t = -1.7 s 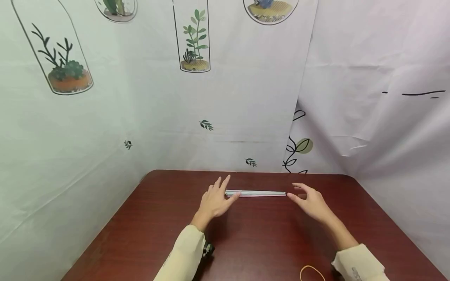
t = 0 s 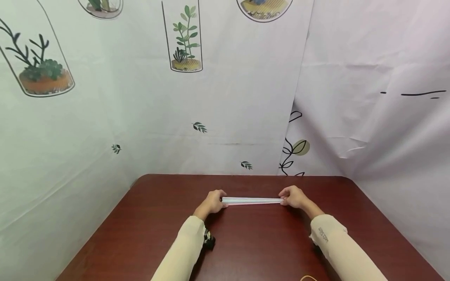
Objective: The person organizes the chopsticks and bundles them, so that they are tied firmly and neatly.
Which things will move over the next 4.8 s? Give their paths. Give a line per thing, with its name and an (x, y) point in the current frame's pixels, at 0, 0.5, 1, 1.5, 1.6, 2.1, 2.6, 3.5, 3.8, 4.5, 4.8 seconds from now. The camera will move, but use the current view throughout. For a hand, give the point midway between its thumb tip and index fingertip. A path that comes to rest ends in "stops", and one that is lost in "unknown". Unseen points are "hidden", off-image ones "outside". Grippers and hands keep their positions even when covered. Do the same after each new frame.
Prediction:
bundle of pale blue chopsticks: (252, 201) (253, 201) (252, 202) (253, 204) (254, 205) (254, 203) (253, 198) (253, 194) (253, 192) stops
left hand: (224, 202) (225, 206) (224, 208) (224, 210) (224, 209) (224, 209) (225, 205) (227, 197) (228, 192) stops
right hand: (279, 203) (278, 204) (278, 206) (279, 209) (280, 208) (278, 208) (278, 203) (273, 201) (274, 198) (272, 197) (273, 194)

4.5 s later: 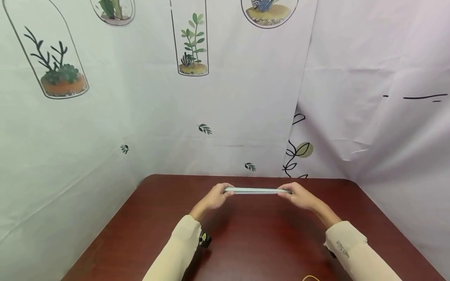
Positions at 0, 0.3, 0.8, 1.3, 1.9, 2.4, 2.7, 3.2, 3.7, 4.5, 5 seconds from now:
bundle of pale blue chopsticks: (257, 190) (258, 190) (256, 189) (256, 187) (256, 184) (256, 182) (255, 181) (255, 179) (255, 181) (252, 178) (249, 177)
left hand: (232, 193) (232, 193) (232, 191) (236, 187) (233, 184) (236, 186) (236, 185) (232, 180) (228, 181) (228, 179) (224, 178)
right hand: (275, 197) (276, 194) (275, 192) (273, 191) (271, 187) (272, 186) (272, 184) (272, 183) (272, 183) (280, 175) (301, 246)

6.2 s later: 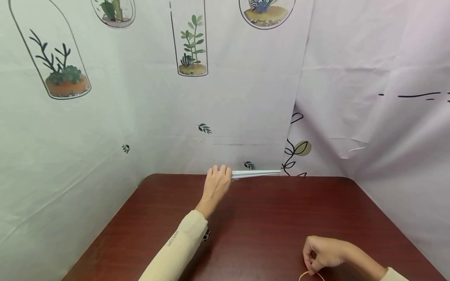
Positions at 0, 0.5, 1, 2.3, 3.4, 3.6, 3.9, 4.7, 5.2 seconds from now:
yellow rubber band: (311, 276) (299, 228) (297, 184) (267, 173) (273, 169) (274, 170) (273, 169) (273, 173) (272, 178)
right hand: (311, 278) (298, 223) (292, 182) (262, 174) (270, 167) (272, 168) (268, 170) (266, 173) (265, 181)

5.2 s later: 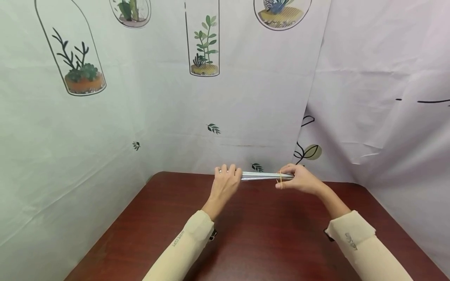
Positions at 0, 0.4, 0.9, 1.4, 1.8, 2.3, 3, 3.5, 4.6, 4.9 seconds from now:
yellow rubber band: (281, 180) (277, 177) (282, 178) (282, 177) (287, 176) (294, 175) (288, 171) (285, 173) (281, 178) (277, 177)
left hand: (231, 176) (232, 174) (233, 175) (238, 181) (233, 174) (233, 174) (235, 174) (236, 175) stops
right hand: (275, 183) (270, 178) (274, 181) (275, 178) (281, 176) (292, 170) (285, 170) (288, 167) (279, 180) (274, 181)

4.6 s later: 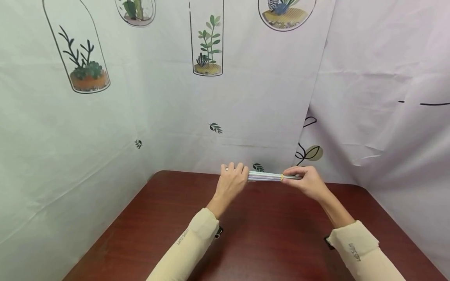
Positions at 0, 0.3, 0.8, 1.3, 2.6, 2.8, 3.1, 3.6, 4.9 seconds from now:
bundle of pale blue chopsticks: (264, 176) (265, 177) (266, 176) (267, 178) (267, 180) (268, 182) (267, 181) (266, 189) (260, 184)
yellow rubber band: (283, 178) (279, 178) (273, 176) (270, 178) (266, 180) (267, 182) (268, 181) (269, 189) (260, 184)
left hand: (240, 175) (242, 175) (247, 175) (249, 176) (243, 178) (245, 178) (240, 178) (245, 193) (239, 184)
right hand: (281, 180) (276, 181) (268, 179) (266, 181) (278, 187) (279, 188) (281, 188) (279, 196) (276, 189)

